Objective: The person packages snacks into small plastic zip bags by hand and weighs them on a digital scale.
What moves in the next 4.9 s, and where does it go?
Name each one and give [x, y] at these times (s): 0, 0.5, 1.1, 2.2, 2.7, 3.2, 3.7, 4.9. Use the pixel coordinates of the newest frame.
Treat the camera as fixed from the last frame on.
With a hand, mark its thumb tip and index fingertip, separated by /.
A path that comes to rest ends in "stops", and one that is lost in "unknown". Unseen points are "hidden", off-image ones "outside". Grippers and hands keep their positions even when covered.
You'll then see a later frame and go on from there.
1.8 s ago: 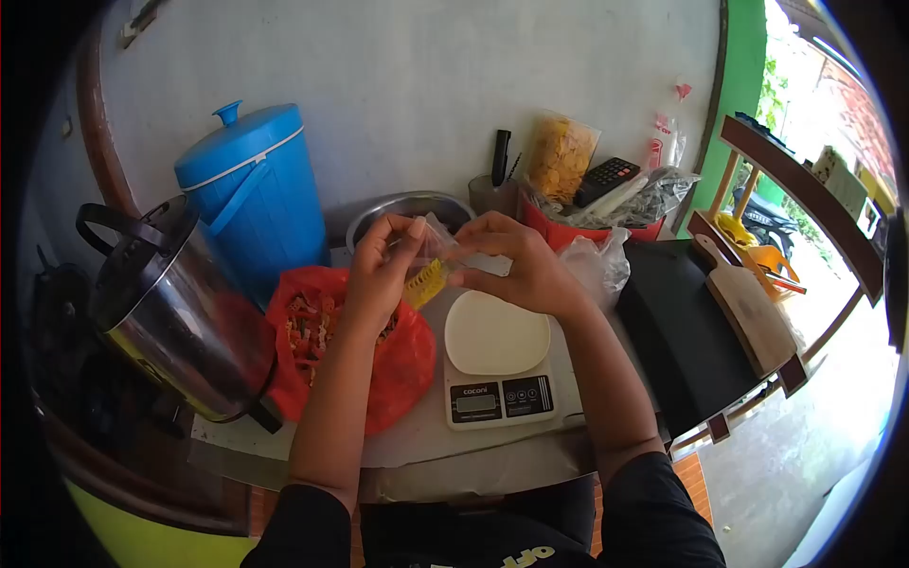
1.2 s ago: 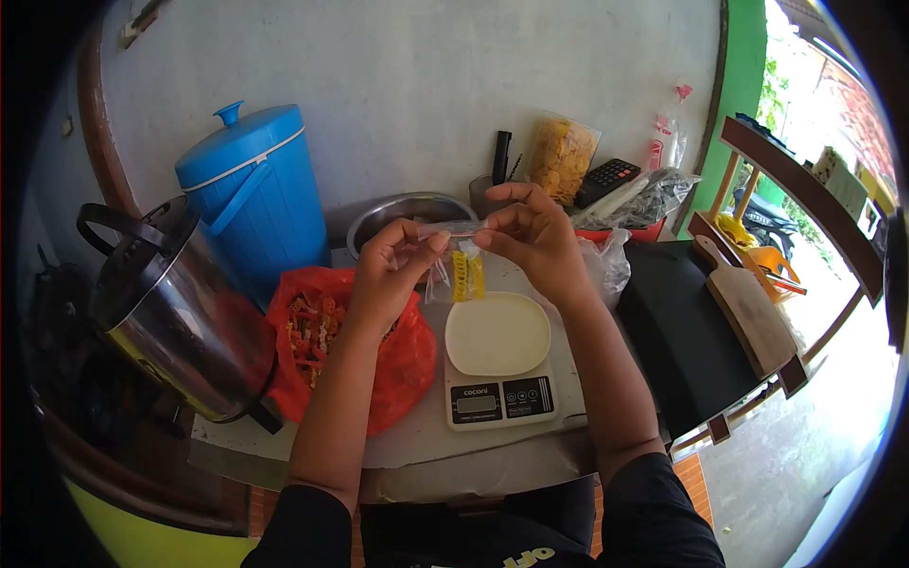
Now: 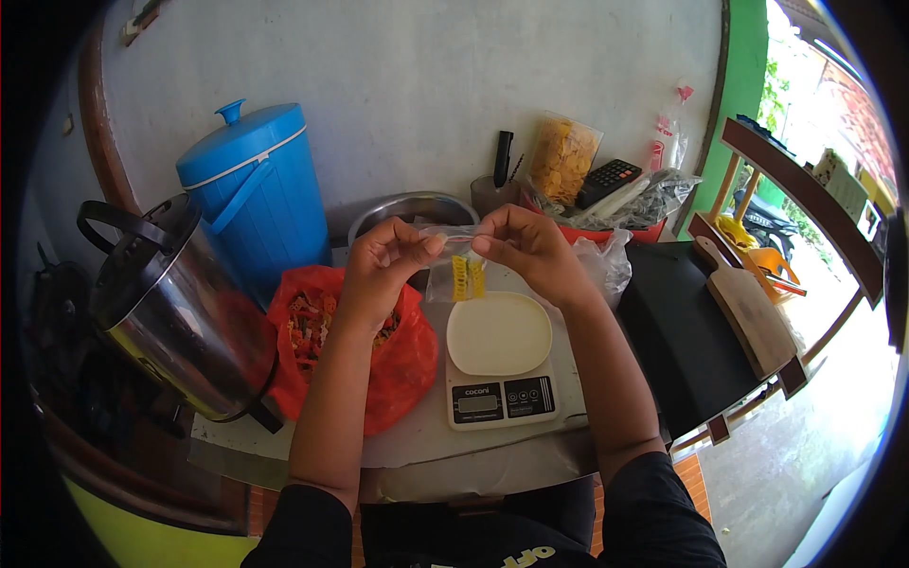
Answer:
small zip bag with yellow snacks: [457, 266] [456, 270] [453, 274] [442, 239] [429, 249] stops
left hand: [436, 241]/[426, 245] [446, 245]/[436, 247] [449, 249]/[435, 253] [394, 216]/[376, 184] [385, 212]/[364, 181] [402, 223]/[379, 184] [409, 227]/[385, 187] [455, 253]/[441, 214]
right hand: [476, 244]/[480, 239] [475, 247]/[481, 235] [466, 255]/[470, 244] [479, 242]/[474, 220] [611, 230]/[608, 231] [577, 293]/[568, 269] [595, 261]/[599, 246] [580, 188]/[575, 181]

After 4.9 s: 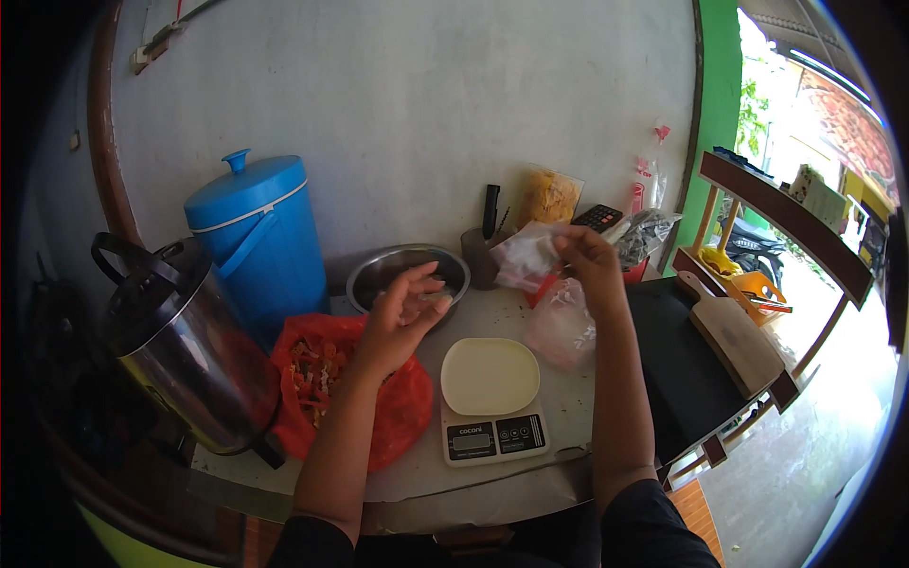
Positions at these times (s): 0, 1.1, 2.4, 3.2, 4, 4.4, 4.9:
small clear zip bag: [525, 256] [436, 299] [442, 325] [295, 299] stops
short orange snack stick: hidden hidden hidden hidden hidden [376, 354] [510, 372]
left hand: [446, 303]/[433, 268] [417, 290]/[413, 273] [440, 311]/[426, 294] [295, 286]/[280, 295] stops
right hand: [558, 240]/[555, 233] [615, 288]/[611, 276] [467, 302]/[467, 292] [376, 375]/[366, 363] [325, 407]/[340, 397] [383, 370]/[393, 357] [368, 380]/[359, 369]

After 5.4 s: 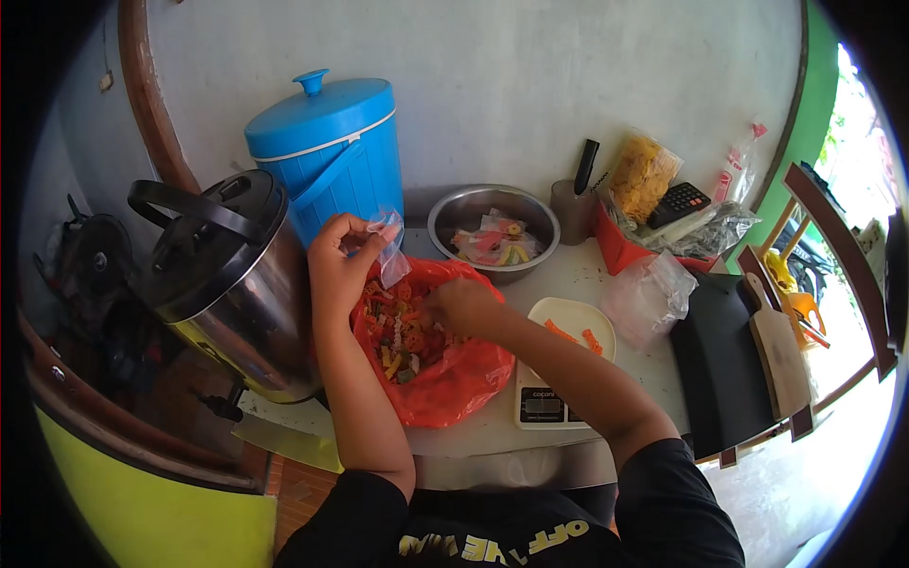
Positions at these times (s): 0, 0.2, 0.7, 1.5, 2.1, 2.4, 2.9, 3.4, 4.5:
small clear zip bag: [389, 248] [390, 249] [390, 250] [391, 249] [390, 249] [392, 249] [537, 271] [551, 310] [514, 271]
yellow snack stick: hidden hidden hidden [597, 334] [597, 334] [597, 334] [597, 299] [596, 264] [522, 275]
yellow ridged snack stick: hidden hidden hidden [547, 305] [555, 337] [555, 337] [555, 337] [555, 337] [544, 336]
left hand: [389, 232]/[371, 239] [391, 231]/[374, 238] [391, 230]/[376, 238] [391, 230]/[375, 240] [390, 231]/[377, 237] [393, 232]/[378, 237] [534, 273]/[524, 264] [559, 303]/[542, 293] [524, 258]/[516, 239]
right hand: [428, 319]/[425, 310] [433, 326]/[414, 314] [405, 370]/[388, 356] [557, 321]/[561, 306] [537, 297]/[527, 286] [557, 299]/[544, 285] [590, 328]/[588, 312] [610, 262]/[607, 242] [561, 339]/[550, 324]

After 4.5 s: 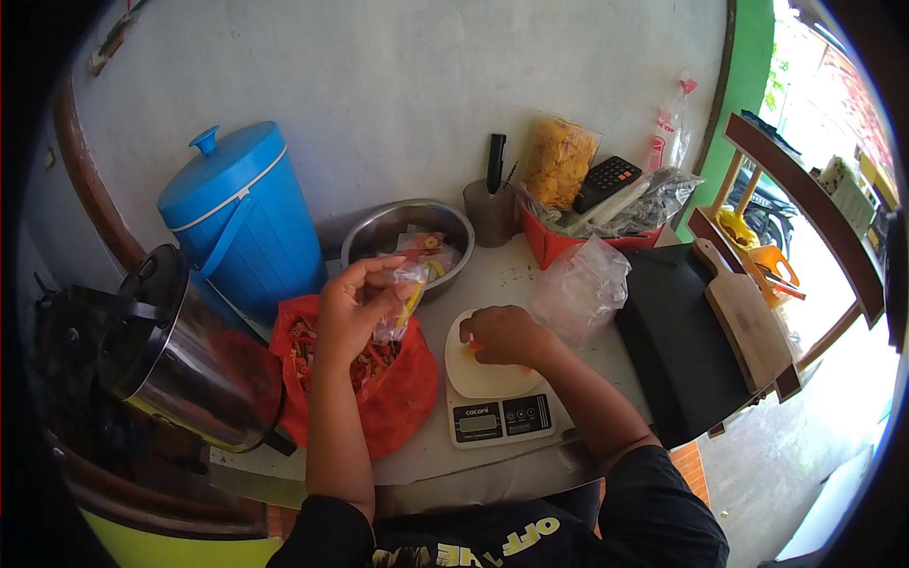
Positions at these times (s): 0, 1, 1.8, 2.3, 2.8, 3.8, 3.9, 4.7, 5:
small clear zip bag: [401, 301] [444, 334] [437, 325] [419, 309] [424, 308] [444, 317] [442, 317] [455, 305] [453, 309]
long orange snack stick: [476, 345] [463, 314] hidden hidden hidden hidden hidden hidden hidden
yellow snack stick: [409, 304] [452, 338] [443, 332] hidden hidden hidden hidden hidden hidden
yellow ridged snack stick: [467, 352] [475, 285] [468, 287] [413, 312] [418, 312] hidden hidden hidden hidden
left hand: [407, 287]/[399, 267] [449, 320]/[447, 309] [440, 313]/[433, 302] [420, 292]/[417, 283] [427, 293]/[419, 279] [441, 289]/[443, 283] [435, 287]/[437, 281] [441, 287]/[437, 284] [441, 289]/[434, 290]
right hand: [483, 353]/[470, 340] [484, 299]/[470, 269] [475, 289]/[478, 265] [485, 323]/[483, 301] [500, 340]/[489, 316] [464, 294]/[472, 284] [459, 306]/[463, 291] [475, 289]/[485, 248] [473, 294]/[481, 255]

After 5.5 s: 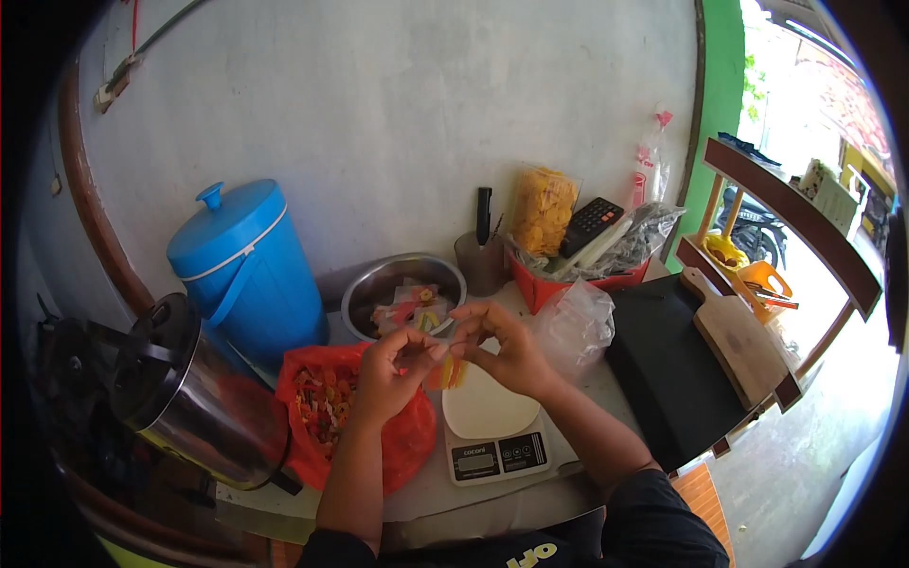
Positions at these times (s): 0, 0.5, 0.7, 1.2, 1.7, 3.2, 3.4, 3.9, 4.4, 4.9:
small clear zip bag: [446, 365] [440, 375] [440, 377] [441, 378] [444, 374] [445, 373] [458, 375] [441, 302] [391, 304] [391, 304]
left hand: [440, 348]/[433, 347] [439, 360]/[434, 358] [438, 364]/[432, 360] [439, 366]/[433, 361] [437, 364]/[428, 361] [432, 363]/[420, 363] [405, 351]/[401, 344] [300, 330]/[298, 317] [286, 332]/[285, 318] [277, 344]/[275, 326]
right hand: [458, 351]/[455, 314] [456, 360]/[453, 321] [457, 363]/[452, 326] [457, 365]/[452, 327] [456, 362]/[454, 330] [453, 363]/[459, 356] [466, 360]/[470, 350] [491, 312]/[489, 287] [434, 368]/[423, 356] [363, 409]/[354, 391]

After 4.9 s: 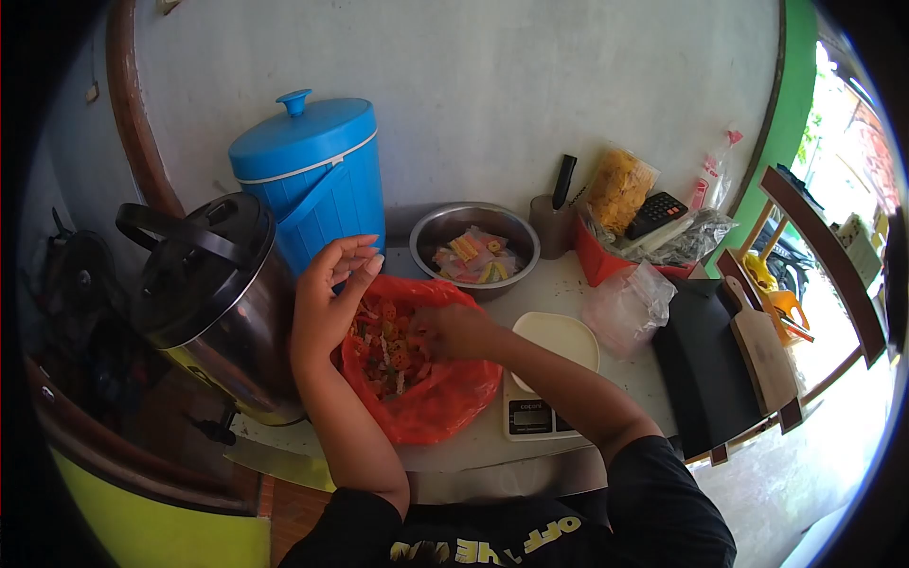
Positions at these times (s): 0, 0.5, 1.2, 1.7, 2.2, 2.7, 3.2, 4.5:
red plastic bag of snacks: [415, 358] [415, 358] [415, 358] [415, 358] [406, 339] [412, 358] stops
left hand: [376, 260]/[372, 242] [381, 260]/[377, 242] [380, 263]/[374, 244] [376, 260]/[375, 244] [370, 255]/[371, 238] [374, 257]/[374, 241] [376, 258]/[376, 243] [396, 261]/[394, 244]
right hand: [429, 349]/[421, 328] [484, 325]/[479, 309] [493, 316]/[486, 309] [457, 377]/[436, 362] [440, 328]/[425, 307] [453, 394]/[467, 382] [486, 327]/[489, 319] [548, 324]/[545, 315]

